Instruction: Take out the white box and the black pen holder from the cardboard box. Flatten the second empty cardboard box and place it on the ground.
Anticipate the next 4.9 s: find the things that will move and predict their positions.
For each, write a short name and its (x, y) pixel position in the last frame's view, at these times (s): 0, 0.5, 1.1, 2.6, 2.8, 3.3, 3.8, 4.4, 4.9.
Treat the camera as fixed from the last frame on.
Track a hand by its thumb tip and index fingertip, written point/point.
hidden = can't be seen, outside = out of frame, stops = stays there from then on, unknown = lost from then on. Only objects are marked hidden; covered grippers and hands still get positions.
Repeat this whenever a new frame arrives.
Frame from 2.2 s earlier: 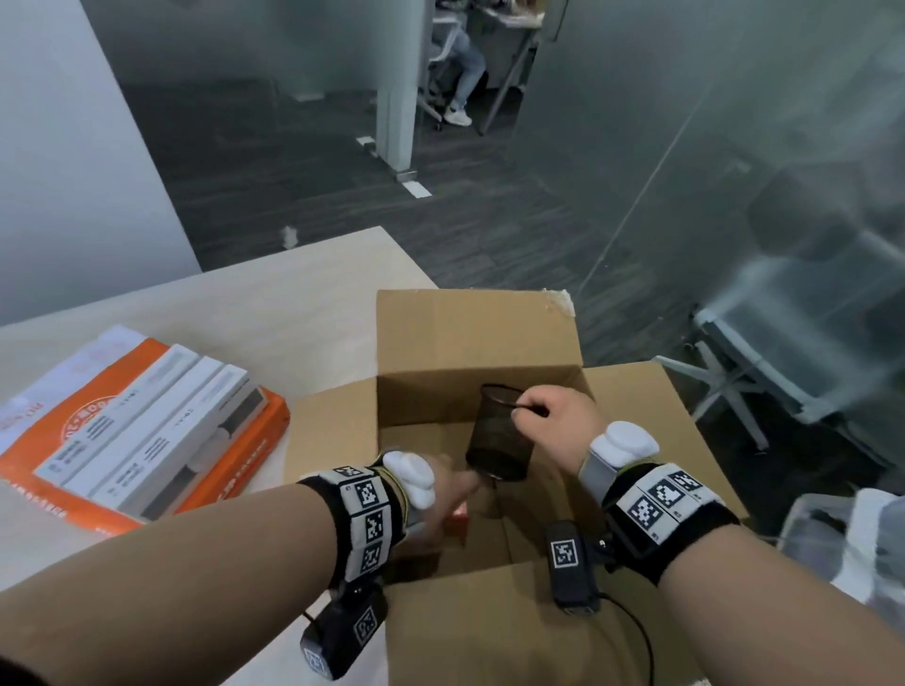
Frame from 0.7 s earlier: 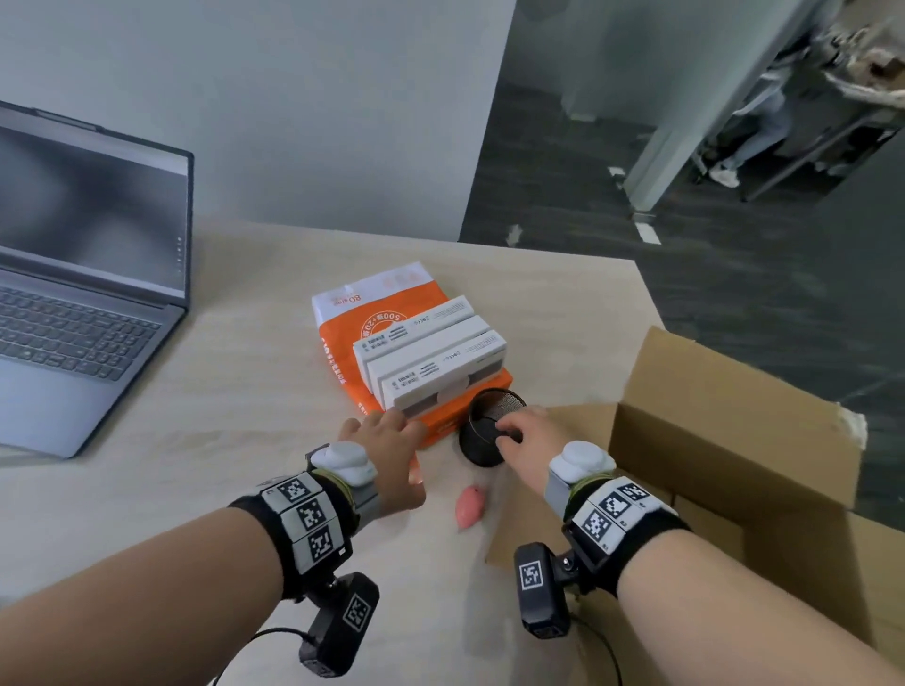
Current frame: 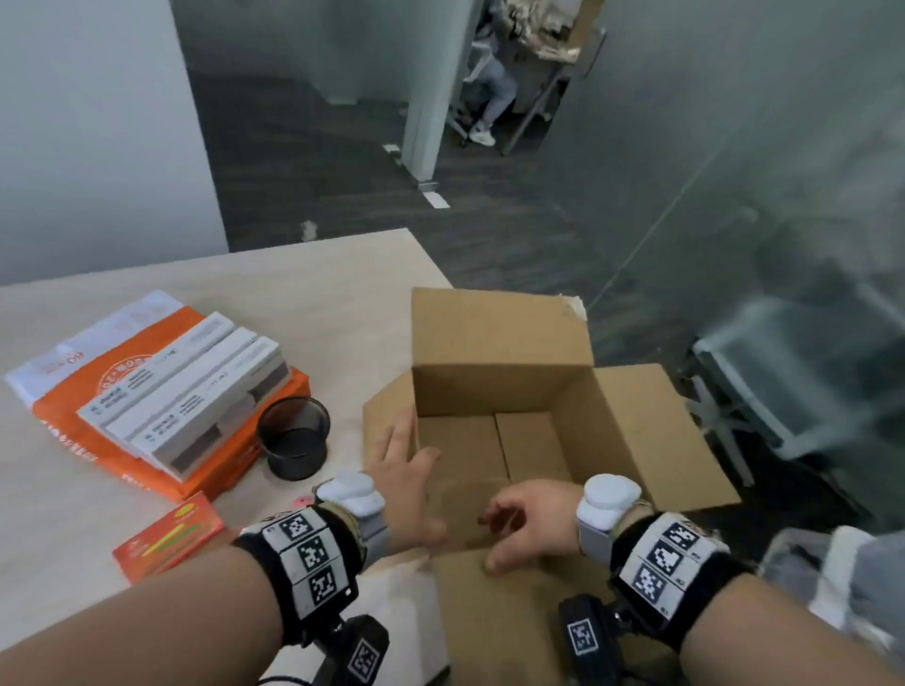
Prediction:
brown cardboard box: (509, 460) (607, 427) (633, 426) (525, 479) (539, 473) stops
small pink box cutter: (301, 502) hidden hidden hidden (385, 467) (523, 449) (539, 445) (513, 470) (538, 459)
left hand: (449, 529)/(440, 454) (534, 445)/(433, 392) (736, 538)/(723, 409) (333, 516)/(341, 506) (392, 464)/(389, 455) (526, 459)/(517, 426) (552, 509)/(489, 416) (541, 517)/(494, 419) (544, 512)/(496, 416)
right hand: (482, 560)/(481, 522) (583, 466)/(589, 476) (768, 490)/(715, 471) (514, 474)/(517, 435) (516, 475)/(516, 435) (516, 447)/(510, 446) (526, 454)/(519, 452) (511, 478)/(492, 477) (534, 463)/(522, 465)

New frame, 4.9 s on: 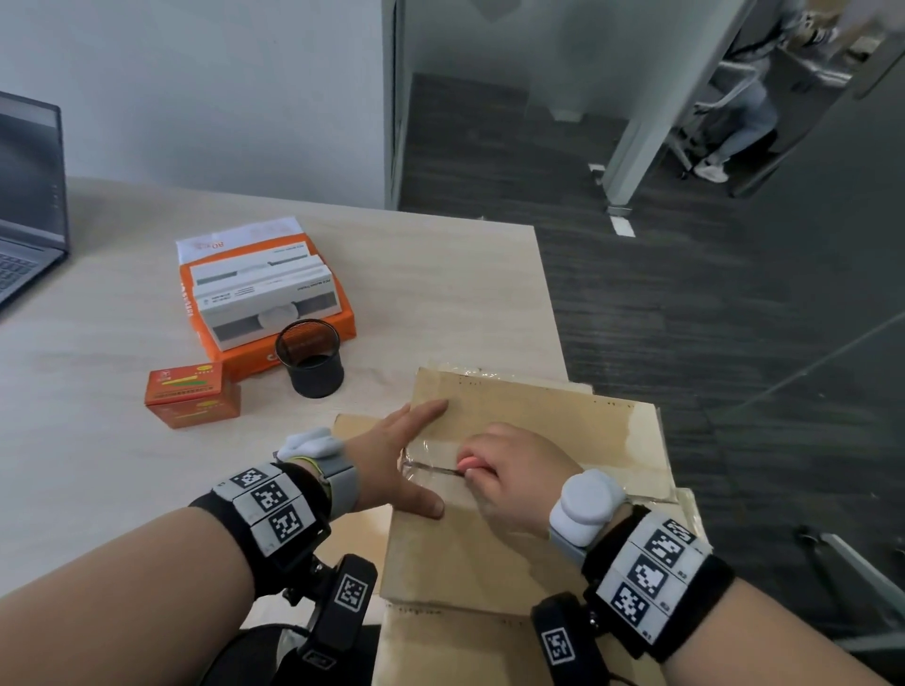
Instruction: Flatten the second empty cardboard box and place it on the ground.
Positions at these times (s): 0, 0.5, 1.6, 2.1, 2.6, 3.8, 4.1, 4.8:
small pink box cutter: (471, 464) (510, 476) (536, 477) (521, 476) (537, 483) (713, 507) (728, 526) (714, 540)
left hand: (444, 520)/(449, 400) (506, 525)/(512, 413) (528, 539)/(522, 413) (525, 535)/(518, 412) (525, 539)/(518, 414) (528, 538)/(521, 412) (531, 540)/(522, 423) (688, 610)/(648, 513)
right hand: (466, 466)/(458, 465) (510, 483)/(508, 480) (527, 480)/(519, 481) (513, 472)/(509, 477) (533, 479)/(526, 480) (713, 511)/(696, 519) (707, 522)/(703, 520) (711, 533)/(713, 521)

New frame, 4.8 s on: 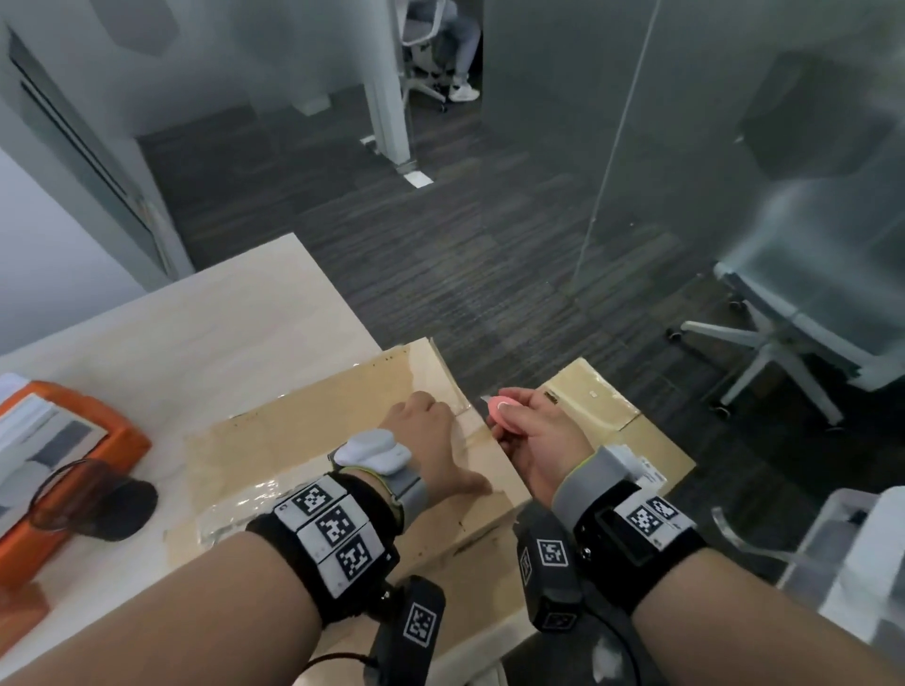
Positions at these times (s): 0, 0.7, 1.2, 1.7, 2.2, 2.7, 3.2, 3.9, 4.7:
small pink box cutter: (503, 412) (482, 390) (487, 395) (495, 414) (486, 410) (481, 371) (474, 376) (486, 393) (350, 433)
left hand: (497, 484)/(449, 425) (488, 485)/(443, 423) (488, 484)/(445, 421) (480, 476)/(445, 417) (442, 436)/(444, 353) (428, 431)/(441, 368) (430, 434)/(440, 373) (429, 430)/(446, 363) (319, 538)/(286, 431)
right hand: (498, 408)/(496, 397) (481, 388)/(470, 375) (481, 396)/(470, 388) (499, 409)/(486, 408) (490, 412)/(477, 404) (478, 369)/(467, 359) (469, 375)/(458, 368) (490, 384)/(480, 386) (344, 427)/(348, 423)

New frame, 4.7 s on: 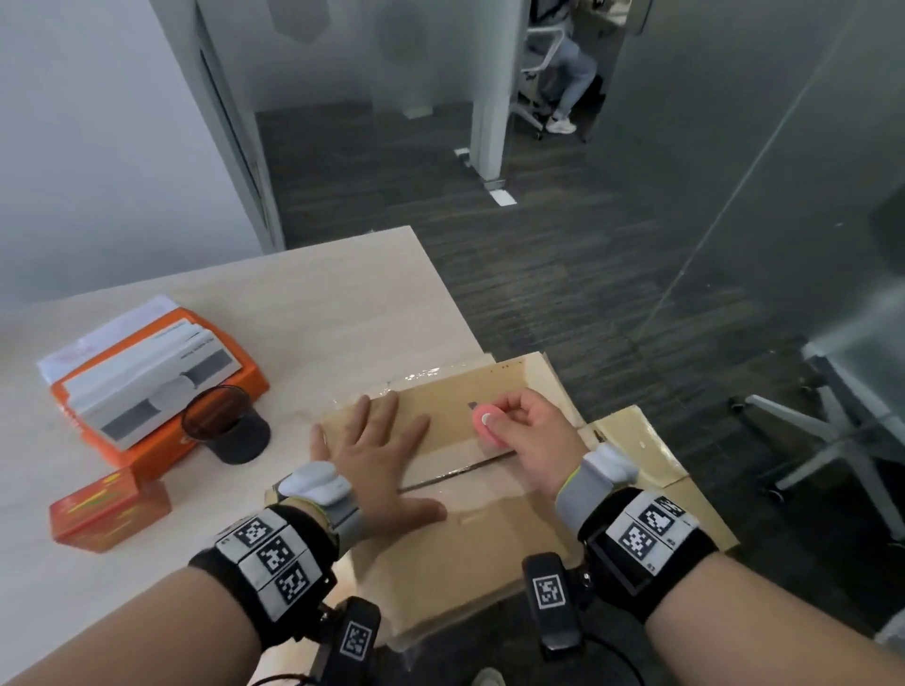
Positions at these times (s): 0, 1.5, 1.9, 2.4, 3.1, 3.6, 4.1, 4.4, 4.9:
small pink box cutter: (489, 421) (322, 456) (250, 452) (232, 466) (254, 459) (280, 444) (281, 457) (279, 478) (258, 459)
left hand: (446, 509)/(423, 406) (306, 461)/(322, 451) (243, 438)/(270, 441) (251, 472)/(241, 470) (267, 457)/(269, 451) (291, 450)/(279, 435) (291, 462)/(279, 451) (287, 488)/(274, 474) (267, 465)/(256, 457)
right hand: (485, 414)/(489, 412) (321, 447)/(331, 447) (308, 455)/(306, 454) (278, 534)/(320, 466) (284, 540)/(331, 471) (275, 540)/(327, 487) (274, 540)/(326, 489) (275, 538)/(327, 489) (330, 459)/(328, 415)

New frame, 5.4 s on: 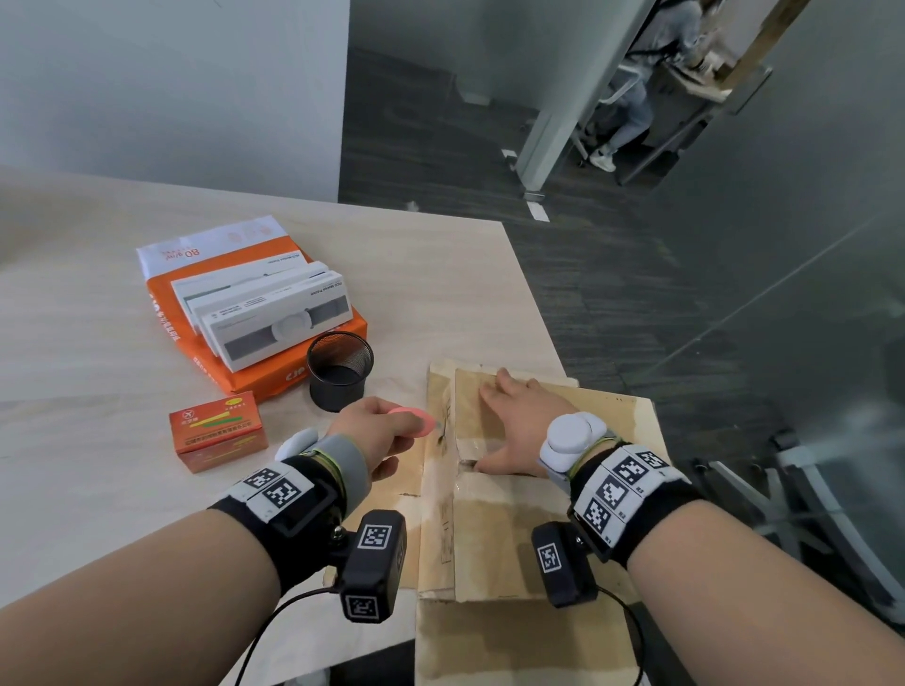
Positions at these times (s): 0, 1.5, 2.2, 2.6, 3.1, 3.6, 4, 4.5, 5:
brown cardboard box: (530, 495) (542, 510) (534, 508) (533, 509) (529, 503) (532, 495) (529, 498) stops
small pink box cutter: (414, 421) (427, 435) (438, 450) (438, 455) (438, 444) (424, 447) (426, 444) (418, 458) (428, 482)
left hand: (424, 421)/(410, 414) (434, 435)/(419, 428) (445, 453)/(426, 444) (440, 462)/(423, 450) (445, 447)/(422, 438) (438, 448)/(416, 438) (439, 443)/(412, 437) (429, 456)/(405, 447) (437, 476)/(415, 466)
right hand: (474, 466)/(485, 384) (504, 475)/(477, 401) (497, 473)/(470, 401) (494, 475)/(470, 402) (497, 458)/(473, 395) (487, 460)/(467, 398) stops

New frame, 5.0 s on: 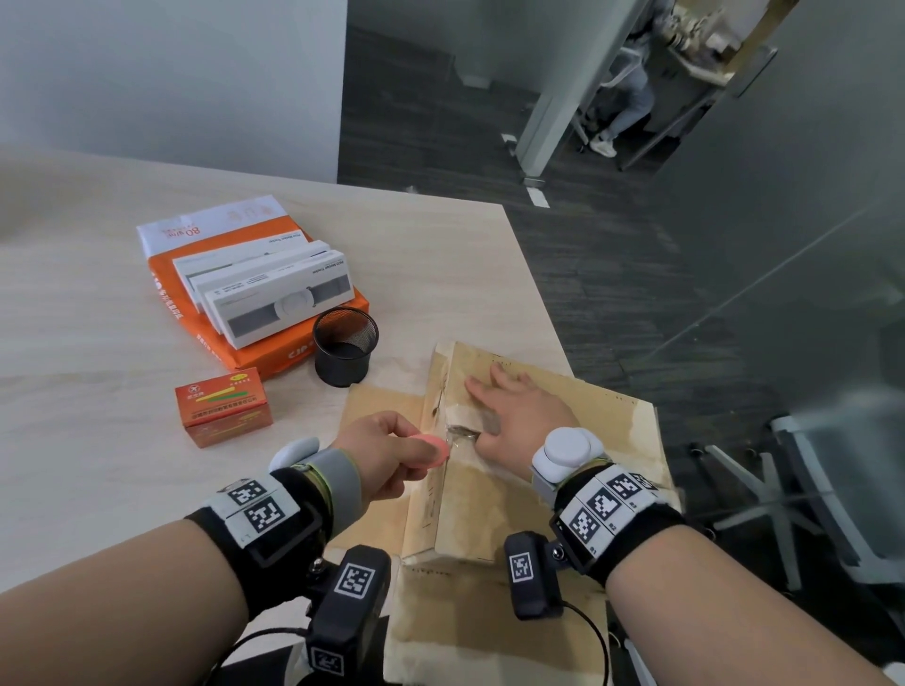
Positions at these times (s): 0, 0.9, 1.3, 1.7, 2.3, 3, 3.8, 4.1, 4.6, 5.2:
brown cardboard box: (523, 474) (504, 477) (502, 478) (520, 477) (539, 491) (622, 599) (598, 550) (639, 544) (703, 543) (797, 541)
small pink box cutter: (430, 450) (289, 469) (286, 471) (282, 473) (277, 477) hidden hidden hidden hidden hidden
left hand: (438, 448)/(416, 439) (302, 472)/(298, 459) (292, 474)/(285, 469) (413, 433)/(410, 433) (496, 508)/(490, 442) (612, 613)/(595, 554) (538, 539)/(535, 510) (571, 513)/(586, 488) (655, 478)/(640, 445) (828, 430)/(809, 412)
right hand: (481, 432)/(466, 373) (480, 435)/(464, 377) (481, 432)/(466, 380) (502, 418)/(483, 381) (564, 381)/(554, 360) (663, 574)/(661, 577) (607, 593)/(612, 571) (714, 570)/(697, 539) (852, 622)/(833, 606) outside

